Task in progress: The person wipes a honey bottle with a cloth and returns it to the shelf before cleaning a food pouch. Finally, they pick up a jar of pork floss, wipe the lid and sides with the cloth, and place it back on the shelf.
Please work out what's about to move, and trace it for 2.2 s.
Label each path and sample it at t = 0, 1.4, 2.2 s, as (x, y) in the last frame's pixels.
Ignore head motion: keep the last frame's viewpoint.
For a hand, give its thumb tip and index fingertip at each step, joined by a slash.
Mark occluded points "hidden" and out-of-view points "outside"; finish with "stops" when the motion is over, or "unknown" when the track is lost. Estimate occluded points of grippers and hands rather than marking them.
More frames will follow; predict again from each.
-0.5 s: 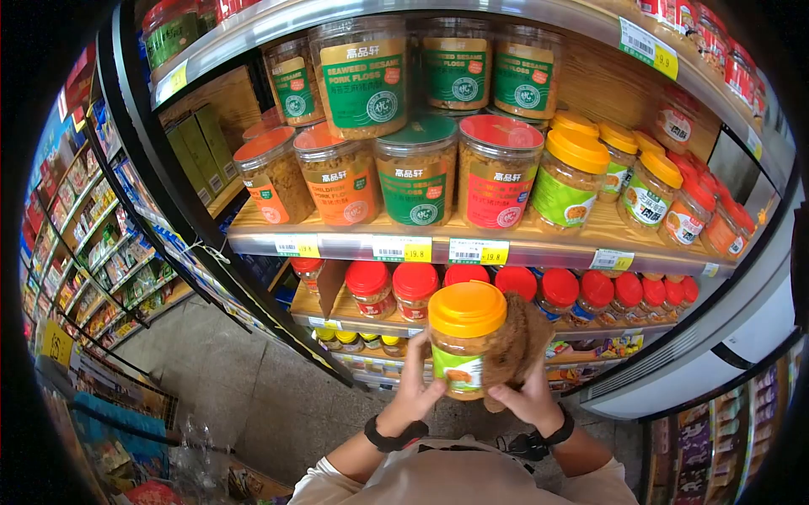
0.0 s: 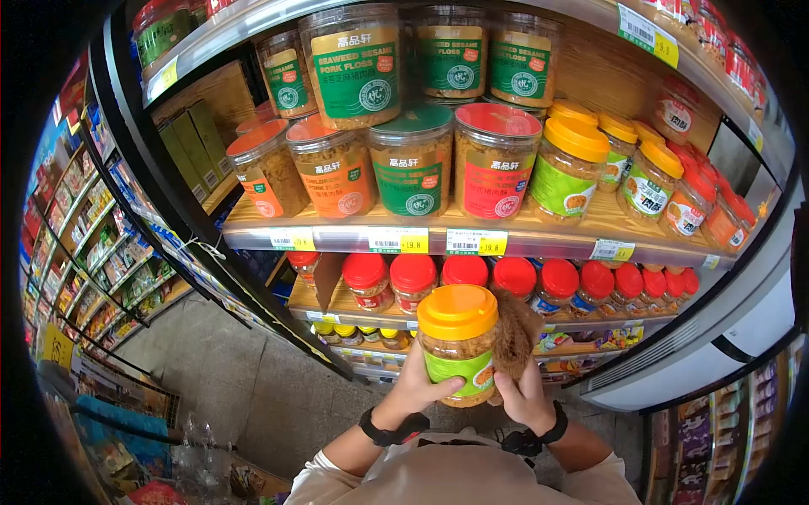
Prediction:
pork floss jar with yellow lid and green label: (458, 345) (453, 320) (477, 368)
brown cleaning cloth: (514, 336) (486, 353) (556, 345)
left hand: (462, 380)/(445, 322) (468, 355)/(422, 300) (468, 396)/(453, 331)
right hand: (492, 375)/(500, 335) (483, 379)/(496, 348) (568, 360)/(562, 321)

